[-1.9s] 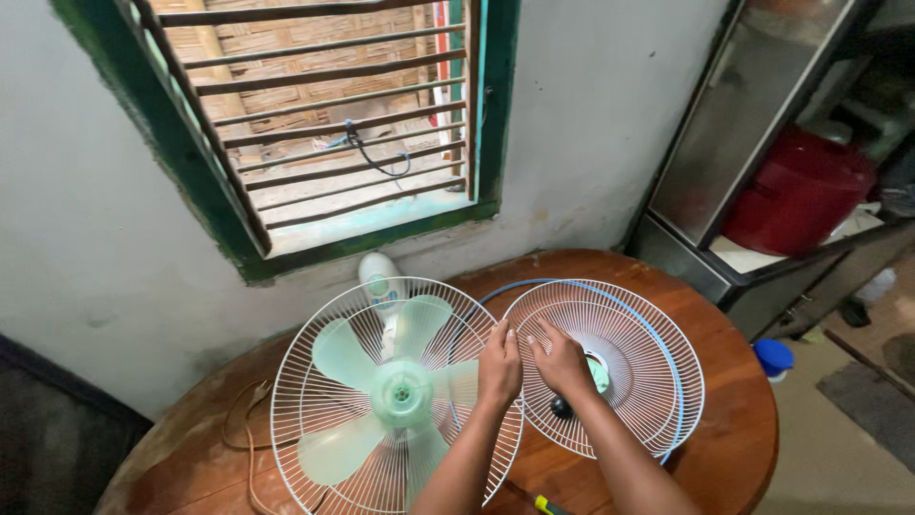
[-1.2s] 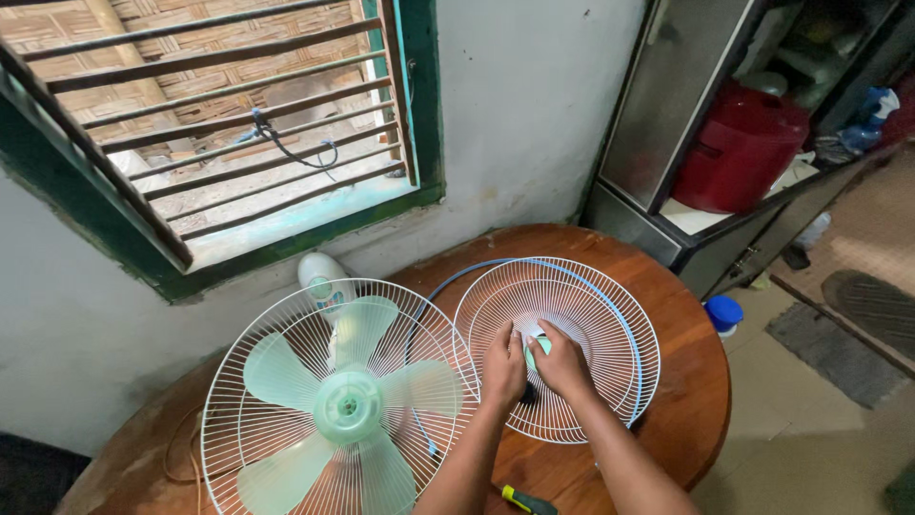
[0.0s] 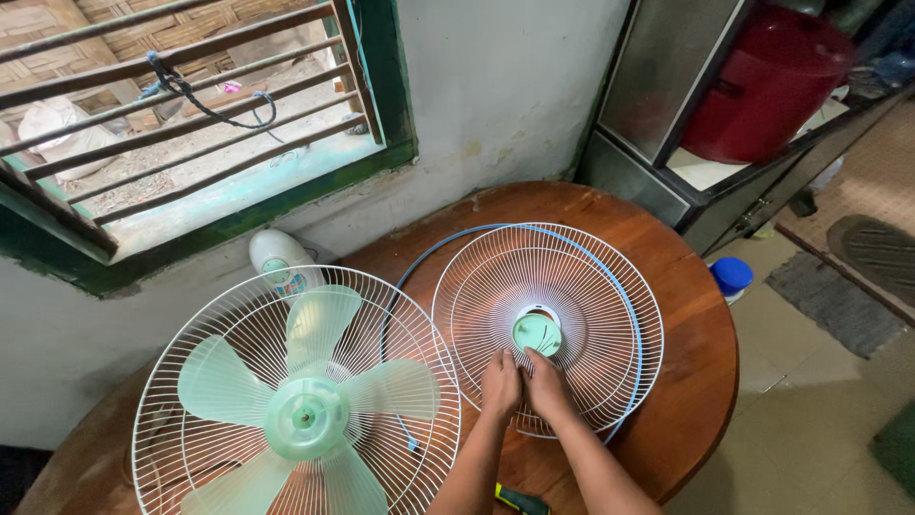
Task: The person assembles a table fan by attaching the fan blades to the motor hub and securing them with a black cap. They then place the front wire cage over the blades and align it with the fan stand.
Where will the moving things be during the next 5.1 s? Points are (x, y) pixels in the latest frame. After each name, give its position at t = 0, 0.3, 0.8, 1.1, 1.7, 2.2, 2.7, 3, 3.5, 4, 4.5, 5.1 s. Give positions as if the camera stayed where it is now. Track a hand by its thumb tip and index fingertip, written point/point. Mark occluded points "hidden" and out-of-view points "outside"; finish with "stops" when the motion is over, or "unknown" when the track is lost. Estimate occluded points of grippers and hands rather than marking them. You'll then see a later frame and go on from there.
black fan cap: (523, 375) (521, 373) (518, 371) (516, 373) (510, 356) (499, 334) (491, 320) (490, 318) (486, 321) (480, 326) (474, 332) (470, 353)
left hand: (506, 348)/(502, 347) (506, 349)/(505, 349) (505, 356)/(516, 364) (502, 355)/(516, 367) (500, 345)/(515, 354) (499, 328)/(499, 318) (498, 318)/(499, 304) (497, 316)/(498, 304) (494, 316)/(495, 303) (490, 322)/(492, 310) (483, 327)/(487, 315) (475, 343)/(483, 335)
right hand: (523, 368)/(527, 346) (526, 374)/(524, 350) (525, 359)/(514, 362) (519, 361)/(507, 362) (522, 344)/(509, 343) (514, 337)/(516, 321) (517, 328)/(516, 310) (514, 325)/(513, 305) (512, 326)/(510, 305) (506, 329)/(504, 308) (502, 336)/(499, 314) (501, 353)/(495, 332)

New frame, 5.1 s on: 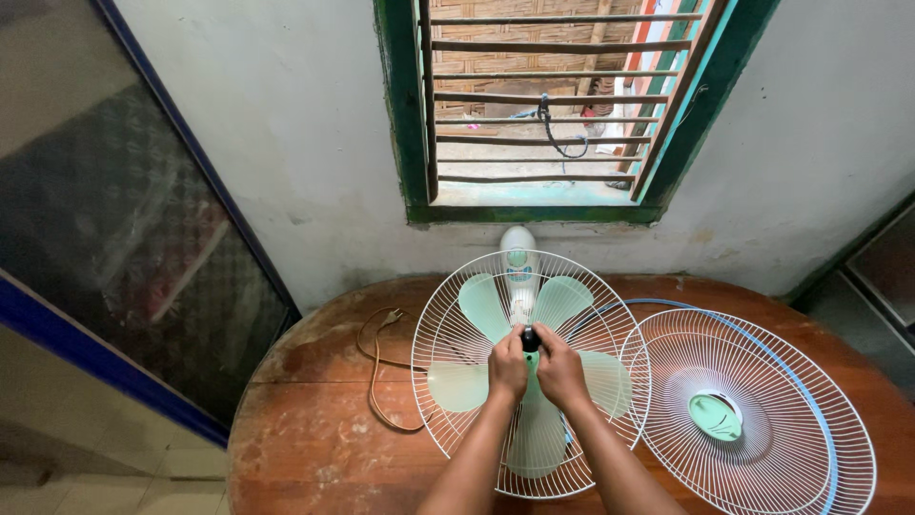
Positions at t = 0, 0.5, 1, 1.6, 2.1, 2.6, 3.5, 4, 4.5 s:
black fan cap: (530, 339) (529, 349) (530, 358) stops
left hand: (515, 333)/(522, 326) (514, 343)/(520, 334) (515, 349)/(522, 344) (517, 370)/(511, 345) (520, 384)/(509, 345) (520, 387)/(508, 344) (522, 388)/(511, 344) (520, 388)/(514, 344) (521, 387)/(520, 349)
right hand: (540, 346)/(536, 324) (535, 361)/(535, 335) (531, 371)/(533, 345) (529, 374)/(528, 347) (525, 376)/(534, 352) (527, 378)/(521, 351) (527, 376)/(523, 350) (523, 370)/(529, 346) (528, 373)/(531, 348)

